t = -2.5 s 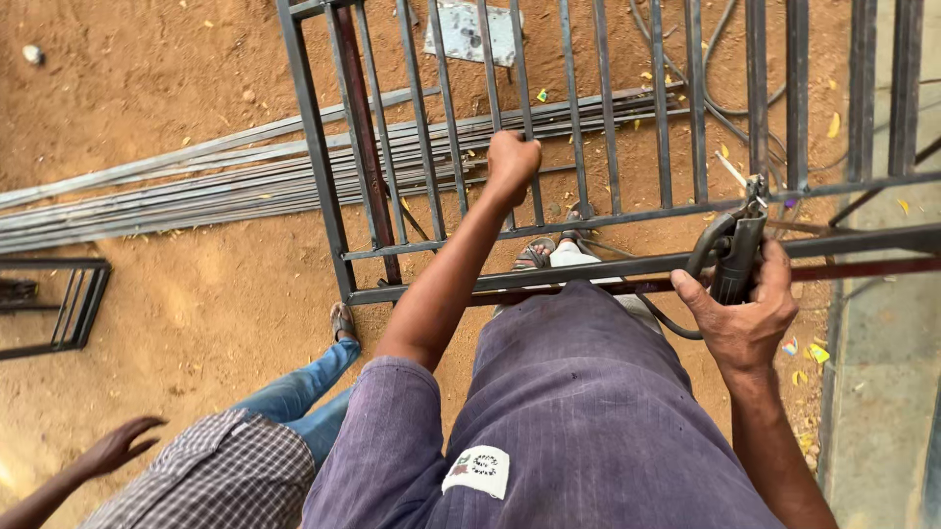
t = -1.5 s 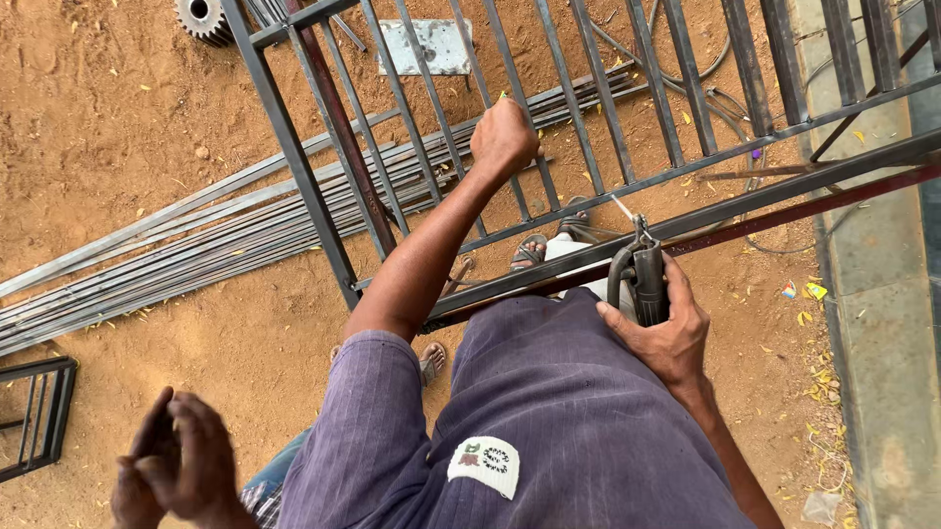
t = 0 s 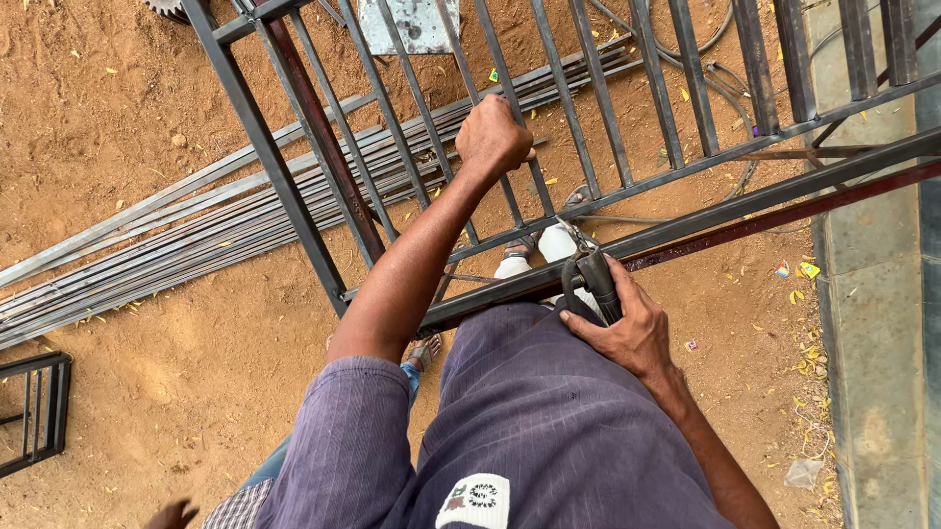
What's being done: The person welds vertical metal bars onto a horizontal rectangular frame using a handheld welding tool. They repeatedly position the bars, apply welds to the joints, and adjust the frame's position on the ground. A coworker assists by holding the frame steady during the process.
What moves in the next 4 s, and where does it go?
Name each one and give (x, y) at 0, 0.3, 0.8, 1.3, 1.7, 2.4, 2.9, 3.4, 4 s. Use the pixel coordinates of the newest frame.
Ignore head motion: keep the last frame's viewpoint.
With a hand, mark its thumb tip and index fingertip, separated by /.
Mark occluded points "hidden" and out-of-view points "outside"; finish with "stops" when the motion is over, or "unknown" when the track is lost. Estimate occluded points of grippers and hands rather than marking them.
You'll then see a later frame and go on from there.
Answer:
black welding electrode holder: (594, 279) (594, 279) (594, 279) (593, 281) (593, 283) (591, 280) (603, 282) (627, 272) (634, 269)
left hand: (520, 138)/(513, 139) (522, 140)/(514, 141) (526, 144)/(516, 146) (527, 144)/(518, 145) (523, 153)/(515, 144) (524, 153)/(517, 141) (527, 143)/(520, 141) (519, 144)/(511, 145) (535, 167)/(526, 168)
right hand: (564, 319)/(606, 253) (563, 319)/(604, 254) (563, 321)/(604, 256) (561, 320)/(603, 257) (563, 323)/(606, 261) (561, 318)/(603, 257) (568, 315)/(615, 257) (579, 300)/(639, 248) (589, 297)/(649, 247)

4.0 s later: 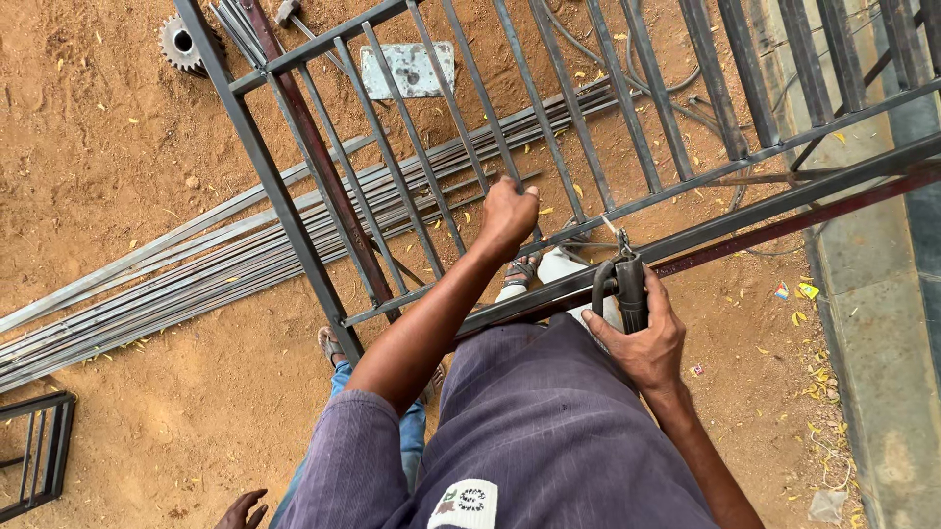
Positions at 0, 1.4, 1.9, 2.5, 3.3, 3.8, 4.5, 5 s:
black welding electrode holder: (629, 287) (653, 262) (652, 226) (618, 194) (631, 194) (680, 217) (831, 259) (895, 183)
left hand: (532, 192)/(524, 193) (463, 206)/(402, 155) (446, 183)/(399, 140) (447, 183)/(418, 159) (475, 173)/(430, 135) (479, 164)/(435, 126) (456, 192)/(440, 180) (400, 90)/(385, 110)
right hand: (586, 315)/(643, 265) (610, 296)/(655, 251) (612, 263)/(651, 211) (588, 241)/(619, 178) (592, 236)/(629, 179) (625, 244)/(678, 207) (830, 270)/(857, 219) outside/(920, 126)

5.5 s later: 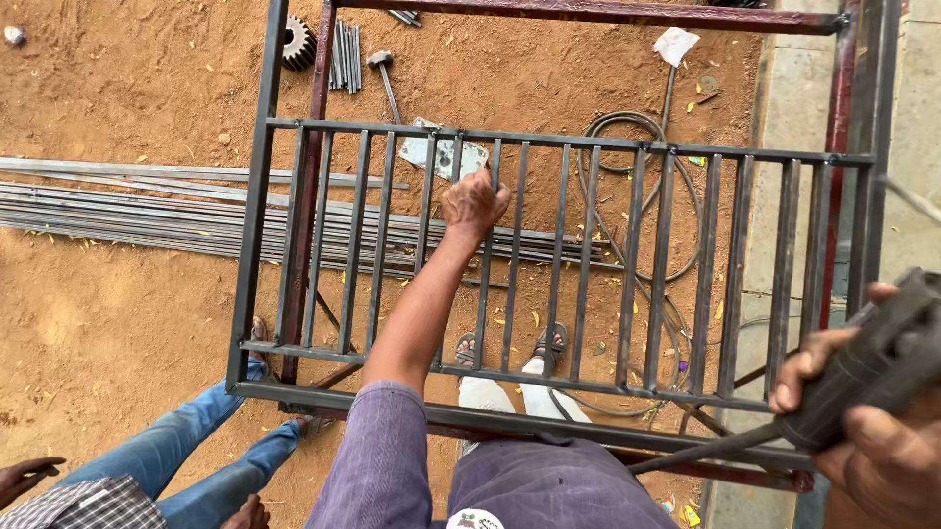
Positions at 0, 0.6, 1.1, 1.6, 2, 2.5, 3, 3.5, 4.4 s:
black welding electrode holder: (870, 361) (706, 279) (722, 288) (619, 168) (567, 170) (613, 184) (558, 181) (576, 179) (581, 194)
left hand: (498, 182)/(485, 190) (510, 186)/(496, 186) (511, 183)/(500, 193) (517, 182)/(503, 187) (523, 183)/(508, 188) (563, 194)/(553, 198) (530, 196)/(516, 204) (547, 190)/(532, 195) (550, 207)/(536, 213)
right hand: (850, 410)/(872, 317) (655, 328)/(702, 271) (662, 357)/(713, 295) (571, 209)/(634, 133) (535, 207)/(581, 145) (589, 225)/(615, 208) (538, 212)/(580, 156) (555, 209)/(595, 156) (556, 224)/(597, 173)

